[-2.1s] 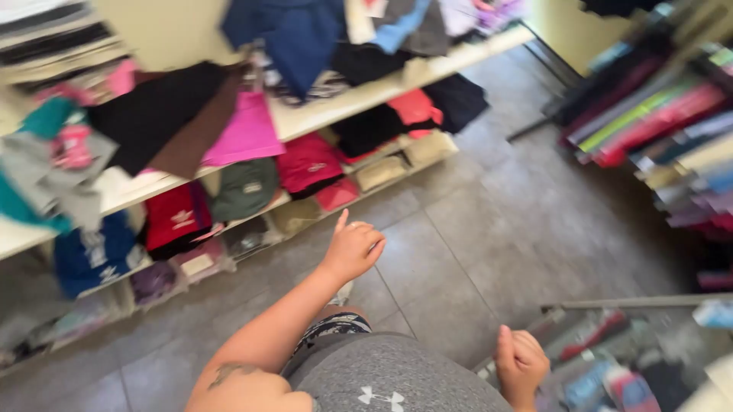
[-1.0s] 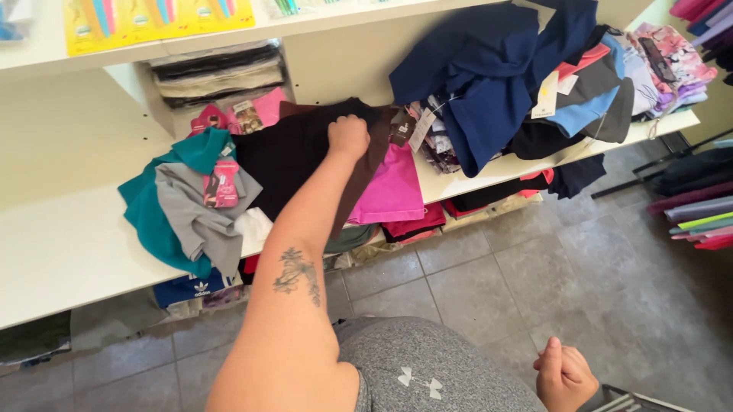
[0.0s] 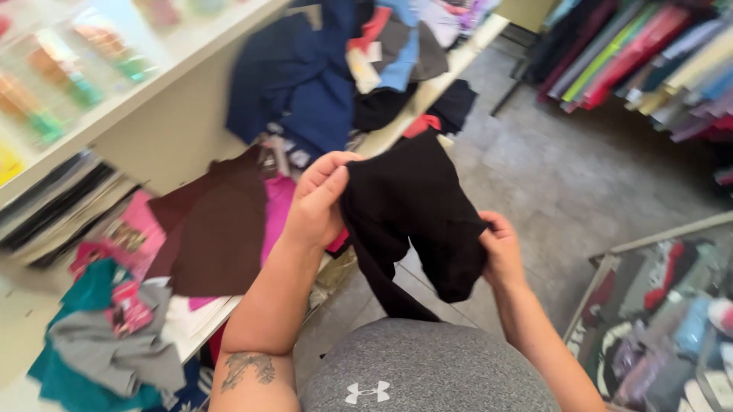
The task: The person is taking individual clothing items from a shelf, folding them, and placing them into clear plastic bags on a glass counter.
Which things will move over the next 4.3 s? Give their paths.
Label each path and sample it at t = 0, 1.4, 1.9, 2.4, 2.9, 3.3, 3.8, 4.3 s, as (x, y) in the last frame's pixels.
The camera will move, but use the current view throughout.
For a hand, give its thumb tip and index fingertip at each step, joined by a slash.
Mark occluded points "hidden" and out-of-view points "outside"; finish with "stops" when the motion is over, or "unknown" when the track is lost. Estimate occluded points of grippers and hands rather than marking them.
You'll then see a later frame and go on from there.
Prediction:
black shorts: (412, 212) outside outside outside outside outside outside outside
left hand: (343, 170)/(359, 164) outside outside outside outside outside outside outside
right hand: (476, 224)/(478, 217) outside outside outside outside outside outside outside

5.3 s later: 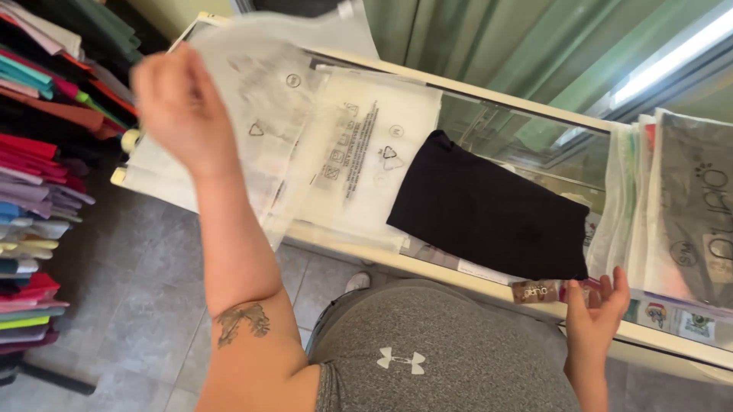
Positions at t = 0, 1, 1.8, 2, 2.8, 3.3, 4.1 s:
large frosted plastic bag with logo: (263, 103) (218, 127) stops
bunch of frosted bags with care symbols: (366, 149) (366, 149) (327, 117) (324, 117) (353, 125) (330, 112) (367, 138)
left hand: (185, 53)/(189, 57) (384, 253)/(391, 203) (282, 140)/(282, 132) (273, 135)/(274, 125) (296, 140)/(305, 142) (265, 131)/(285, 119) (264, 163)/(257, 165)
right hand: (579, 283)/(618, 271) (449, 240)/(447, 224) (479, 252)/(472, 244) (469, 234)/(467, 234) (392, 219)/(391, 212) (394, 223)/(396, 214) (397, 214)/(411, 223)

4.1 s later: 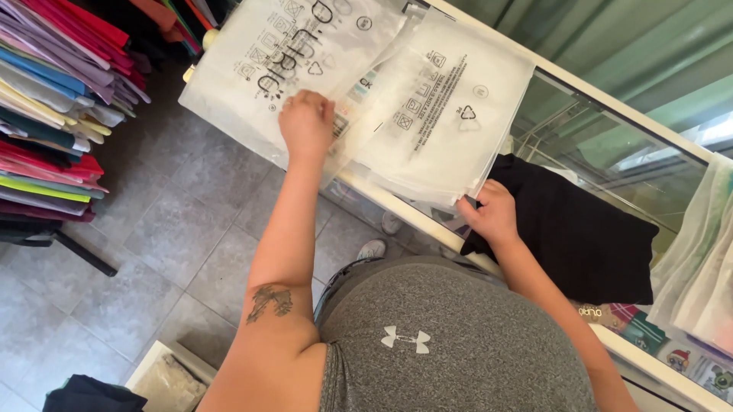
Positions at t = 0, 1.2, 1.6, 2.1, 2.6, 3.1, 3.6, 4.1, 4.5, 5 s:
clear plastic zip bag with logo: hidden (548, 165) (564, 165) (567, 171) (584, 165) (604, 184) (636, 211) (648, 222) (657, 230) (658, 236)
left hand: (332, 107)/(324, 107) (452, 169)/(458, 164) (473, 134)/(479, 129) (662, 270)/(680, 257) (682, 259)/(681, 253) (665, 219)/(663, 214) (639, 198)/(638, 196) (608, 178)/(598, 179) (588, 174)/(580, 175) (571, 168)/(563, 169)
right hand: (455, 195)/(466, 207) (613, 259)/(638, 249) (663, 268)/(666, 257) (648, 267)/(648, 258) (658, 267)/(664, 258) (698, 288)/(704, 279) outside outside outside outside

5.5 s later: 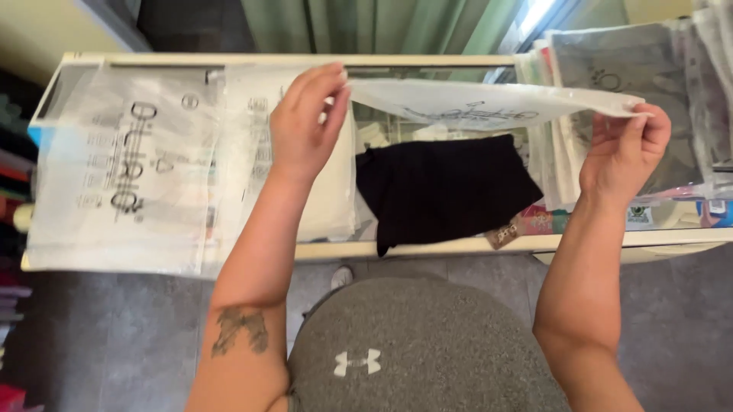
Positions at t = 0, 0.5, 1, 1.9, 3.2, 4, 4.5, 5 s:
black shorts: (444, 191) (444, 191) (447, 197) (507, 228) (543, 235) (548, 213) (502, 213) (466, 160)
clear plastic zip bag with logo: (481, 103) (425, 122) (425, 122) (425, 122) (425, 122) (439, 128) (452, 124) (444, 119)
left hand: (343, 88)/(342, 80) (336, 190)/(336, 183) (382, 205)/(359, 204) (423, 215)/(389, 202) (430, 184)/(429, 174) (443, 152)/(441, 153) (497, 170)/(493, 167) (466, 227)/(465, 221)
right hand: (643, 114)/(640, 113) (525, 196)/(543, 173) (501, 186)/(530, 167) (556, 230)/(557, 218) (522, 235)/(532, 219) (535, 221)/(544, 203) (480, 207)/(487, 193) (477, 177)/(504, 139)

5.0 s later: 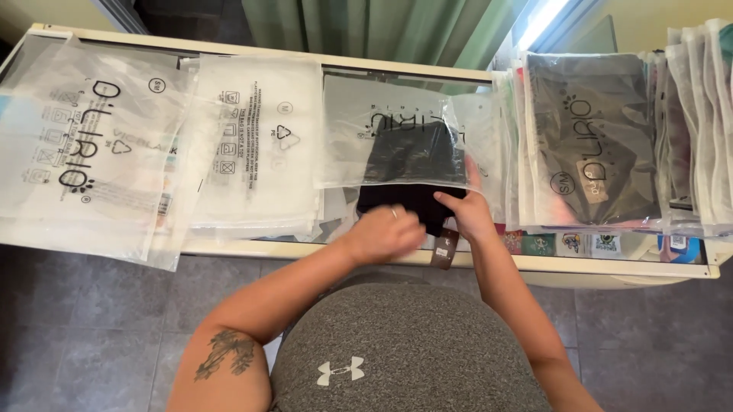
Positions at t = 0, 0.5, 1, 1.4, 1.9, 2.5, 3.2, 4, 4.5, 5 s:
black shorts: (412, 174) (415, 158) (423, 142) (418, 138) (416, 137) (418, 140) (417, 132) (424, 153) (419, 151) (406, 157)
left hand: (419, 240)/(419, 234) (423, 255)/(420, 204) (421, 256)/(420, 204) (420, 257)/(419, 204) (420, 257)/(419, 209) (419, 257)/(420, 208) (418, 256)/(419, 209) (399, 274)/(420, 236) (399, 273)/(419, 239) (396, 268)/(420, 236)
right hand: (439, 191)/(470, 155) (449, 164)/(477, 130) (426, 163)/(463, 140) (439, 144)/(453, 126) (377, 136)/(401, 126) (378, 135)/(376, 134) (340, 136)/(346, 93) (366, 143)/(359, 120) (337, 184)/(340, 124) (453, 224)/(475, 196)

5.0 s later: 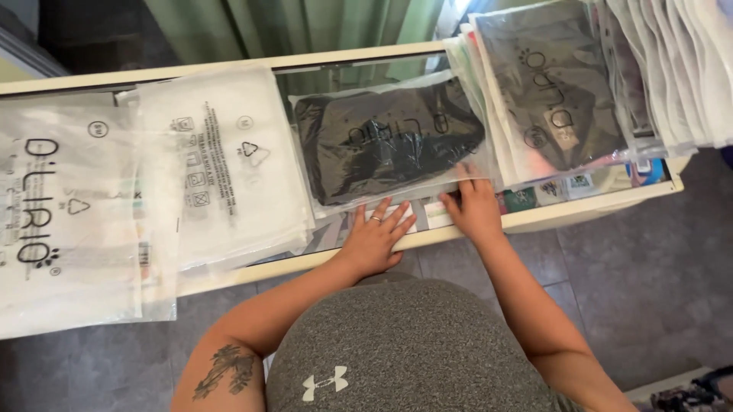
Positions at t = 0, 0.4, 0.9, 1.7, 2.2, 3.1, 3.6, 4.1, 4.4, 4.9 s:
black shorts: (387, 140) (387, 140) (387, 140) (387, 140) (387, 140) (387, 140) (387, 140) (380, 150) (379, 147) (374, 149)
clear plastic zip bag with logo: (392, 140) (392, 140) (392, 140) (392, 140) (392, 140) (392, 140) (332, 175) (311, 171) (290, 170) (254, 169)
left hand: (398, 254)/(414, 217) (398, 254)/(413, 216) (399, 253)/(415, 217) (379, 185)/(374, 158) (382, 155)/(362, 110) (309, 236)/(308, 213) (298, 219)/(295, 215) (303, 224)/(304, 210) (303, 207)/(305, 195) (303, 195)/(304, 192)
right hand: (442, 198)/(457, 166) (464, 171)/(469, 162) (471, 172)/(474, 165) (411, 172)/(415, 138) (384, 155)/(399, 106) (392, 148)/(407, 103) (310, 227)/(307, 213) (327, 218)/(322, 209) (328, 196)/(326, 188) (309, 197)/(308, 188)

